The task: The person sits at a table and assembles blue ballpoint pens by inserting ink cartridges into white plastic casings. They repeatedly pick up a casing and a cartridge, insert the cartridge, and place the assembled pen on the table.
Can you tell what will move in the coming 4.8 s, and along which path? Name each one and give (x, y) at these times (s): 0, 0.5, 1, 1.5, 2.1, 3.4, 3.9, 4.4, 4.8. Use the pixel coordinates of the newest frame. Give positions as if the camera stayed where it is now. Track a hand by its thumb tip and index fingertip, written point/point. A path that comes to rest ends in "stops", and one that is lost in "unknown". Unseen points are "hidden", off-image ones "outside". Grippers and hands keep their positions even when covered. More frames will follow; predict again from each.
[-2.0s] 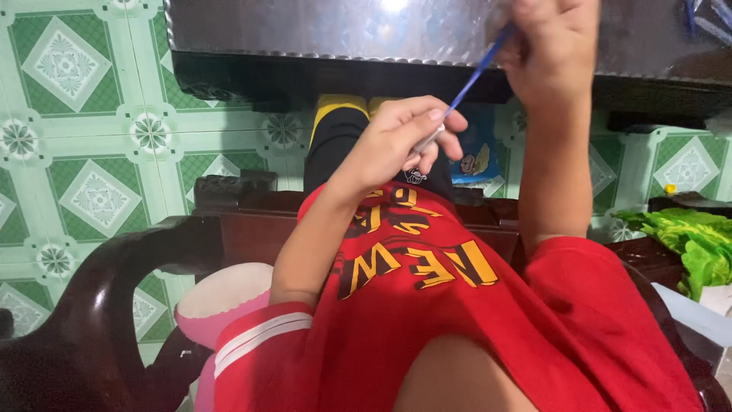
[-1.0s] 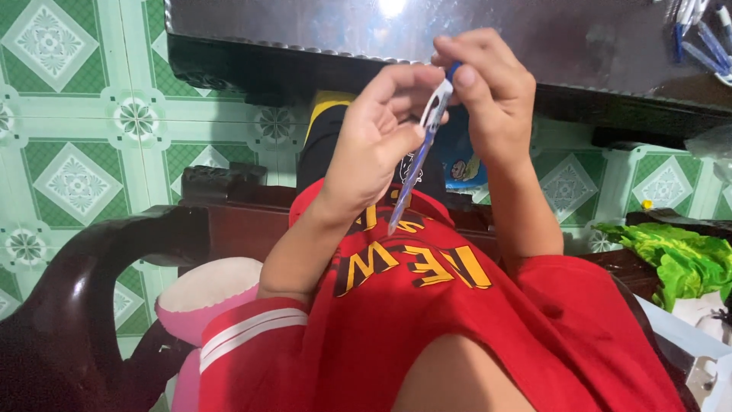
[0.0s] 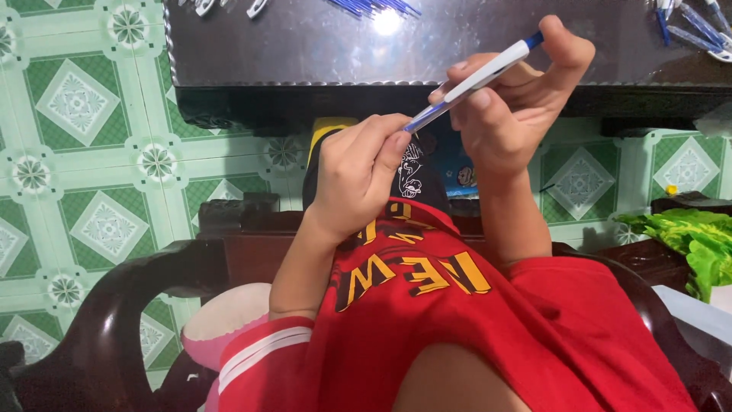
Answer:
clear pen casing with white clip: (460, 92) (461, 96) (469, 116) (478, 129) (485, 126) hidden hidden hidden hidden
blue ink cartridge with push button: (460, 93) (461, 98) (472, 118) (479, 131) (486, 129) hidden hidden hidden hidden
left hand: (400, 135)/(411, 129) (401, 145)/(412, 141) (402, 158)/(412, 158) (412, 180)/(423, 179) (416, 177)/(427, 172) (390, 90)/(398, 91) (327, 48)/(307, 36) (323, 42)/(306, 33) (346, 27)/(345, 12)
right hand: (480, 92)/(549, 31) (480, 92)/(543, 26) (555, 73)/(576, 70) (556, 82)/(576, 67) (539, 103)/(577, 41) unknown

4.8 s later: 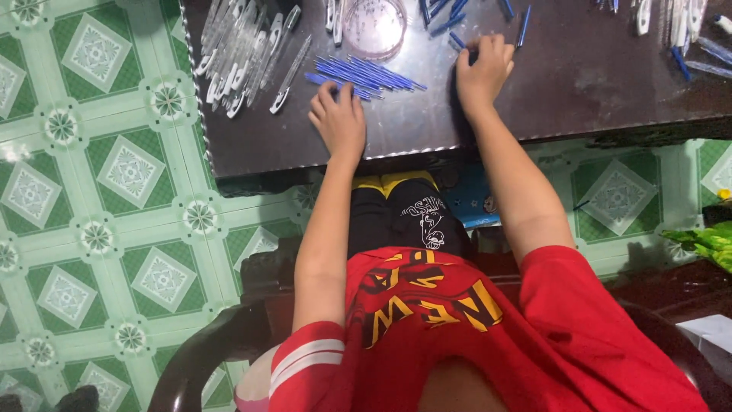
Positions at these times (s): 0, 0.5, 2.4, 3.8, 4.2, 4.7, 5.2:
clear pen casing with white clip: (291, 74) (291, 74) (294, 152) (359, 180) (338, 181) (352, 150) (365, 166)
thin blue ink cartridge: hidden hidden hidden hidden hidden (395, 123) (411, 148)
left hand: (355, 99)/(353, 86) (355, 104)/(356, 95) (254, 157)/(253, 138) (366, 180)/(364, 164) (342, 179)/(340, 167) (357, 152)/(354, 134) (373, 167)/(374, 148)
right hand: (465, 49)/(469, 48) (441, 74)/(447, 61) (374, 41)/(374, 29) (396, 102)/(397, 91) (387, 67)/(391, 65) (419, 120)/(415, 141) (453, 140)/(446, 154)

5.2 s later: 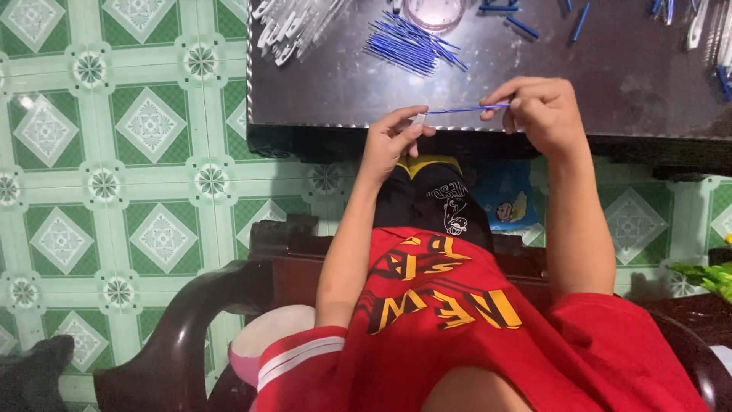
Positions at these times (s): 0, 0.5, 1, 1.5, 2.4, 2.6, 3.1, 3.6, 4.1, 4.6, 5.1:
clear pen casing with white clip: (415, 122) (436, 119) (421, 116) (494, 132) (450, 156) (451, 148) (453, 146) (447, 170) (465, 200) (478, 210) (480, 216)
thin blue ink cartridge: (467, 109) (448, 113) (426, 104) hidden hidden hidden hidden hidden hidden hidden hidden
blue pen push button: (522, 26) (522, 26) (505, 43) (514, 125) (488, 123) (481, 122) (487, 110) (478, 130) (507, 167) (529, 170) (526, 181)
left hand: (423, 125)/(426, 107) (435, 129)/(438, 111) (425, 121)/(427, 100) (490, 144)/(510, 119) (446, 136)/(453, 140) (436, 132)/(459, 133) (443, 138)/(466, 126) (440, 163)/(459, 148) (462, 190)/(484, 177) (472, 200)/(498, 184) (468, 207)/(496, 187)
right hand: (512, 104)/(501, 119) (460, 96)/(455, 105) (502, 46)/(513, 41) (523, 133)/(507, 113) (480, 110)/(431, 93) (496, 96)/(441, 73) (495, 106)/(489, 105) (482, 127)/(483, 121) (516, 169)/(523, 156) (541, 164)/(553, 144) (536, 172)/(557, 149)

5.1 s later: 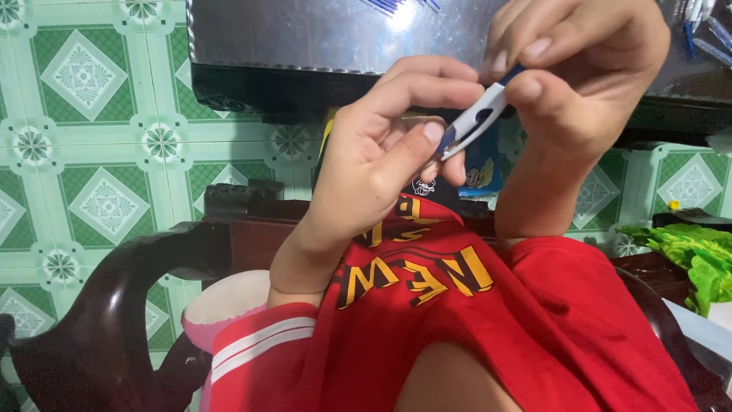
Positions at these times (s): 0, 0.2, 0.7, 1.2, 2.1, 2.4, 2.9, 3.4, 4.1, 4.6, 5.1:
clear pen casing with white clip: (455, 135) (455, 147) (456, 149) (453, 153) (470, 136) (481, 192) (504, 155) (501, 181) (507, 168) (504, 164) (510, 171)
blue pen push button: (511, 76) (515, 87) (512, 97) (505, 101) (520, 88) (519, 92) (564, 97) (583, 94) (614, 89) (601, 88) (597, 108)
left hand: (442, 122)/(474, 99) (445, 135)/(472, 114) (449, 139)/(474, 113) (440, 141)/(468, 117) (436, 166)/(487, 110) (474, 186)/(514, 134) (479, 197)/(485, 126) (487, 197)/(507, 151) (490, 197)/(463, 91) (487, 182)/(476, 93) (484, 187)/(506, 136)
right hand: (521, 75)/(546, 48) (525, 85)/(565, 58) (525, 94)/(583, 42) (536, 113)/(545, 99) (546, 71)/(561, 73) (536, 57)/(558, 50) (596, 57)/(623, 52) (590, 118)/(593, 116) (635, 93)/(636, 64) (620, 88)/(628, 63) (606, 112)/(614, 90)

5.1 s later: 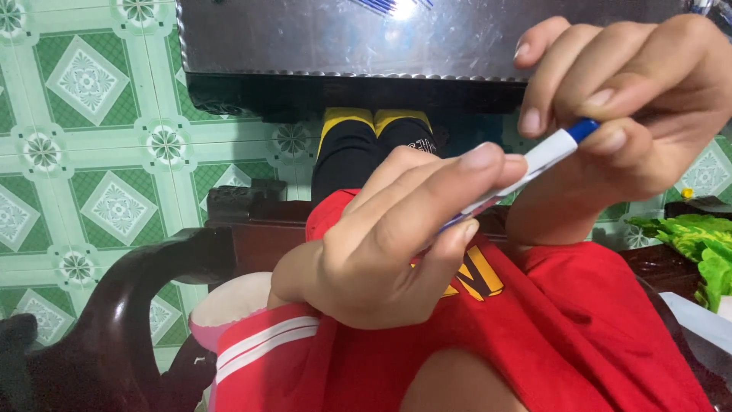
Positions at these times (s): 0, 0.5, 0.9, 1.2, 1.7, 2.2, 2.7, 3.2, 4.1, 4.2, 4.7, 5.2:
clear pen casing with white clip: (494, 192) (492, 192) (471, 131) (466, 141) (514, 123) (521, 105) hidden hidden hidden hidden hidden hidden
blue pen push button: (582, 129) (596, 124) (531, 68) (548, 75) (626, 65) (618, 53) hidden hidden hidden hidden hidden hidden
clear pen casing with white clip: hidden hidden hidden hidden hidden hidden hidden hidden hidden hidden outside (314, 14)
left hand: (467, 210)/(484, 165) (475, 203)/(483, 136) (448, 175)/(428, 102) (458, 166)/(438, 122) (488, 147)/(482, 119) (490, 130)/(494, 93) outside (348, 16)/outside outside outside outside outside
right hand: (595, 128)/(603, 106) (623, 128)/(622, 94) (568, 127)/(583, 102) (496, 139)/(479, 99) (546, 117)/(529, 87) (537, 109)/(584, 38) unknown

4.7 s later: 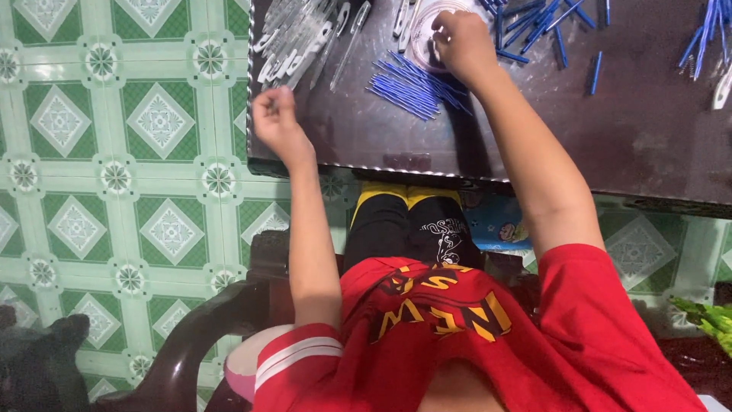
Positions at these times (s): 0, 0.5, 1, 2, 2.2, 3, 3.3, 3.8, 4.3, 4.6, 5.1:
clear pen casing with white clip: (292, 78) (362, 126) (372, 143) (354, 155) (355, 154) (342, 157) (343, 160) (358, 163) (407, 174) (427, 194) (418, 223)
thin blue ink cartridge: hidden hidden hidden hidden hidden hidden (404, 196) (417, 193) (480, 194) (524, 214) (507, 241)
left hand: (285, 89)/(281, 93) (305, 99)/(318, 98) (327, 125)/(332, 117) (335, 147)/(327, 153) (333, 150)/(327, 154) (317, 150)/(313, 158) (316, 147)/(316, 155) (325, 147)/(324, 148) (365, 167)/(371, 168) (375, 191)/(376, 192) (359, 217)/(365, 213)
right hand: (441, 33)/(436, 26) (396, 141)/(395, 125) (401, 168)/(399, 165) (418, 115)/(417, 111) (417, 107)/(422, 102) (412, 132)/(409, 138) (419, 196)/(424, 196) (430, 195)/(433, 194) (488, 188)/(496, 183) (534, 208)/(565, 211) (509, 233)/(545, 236)

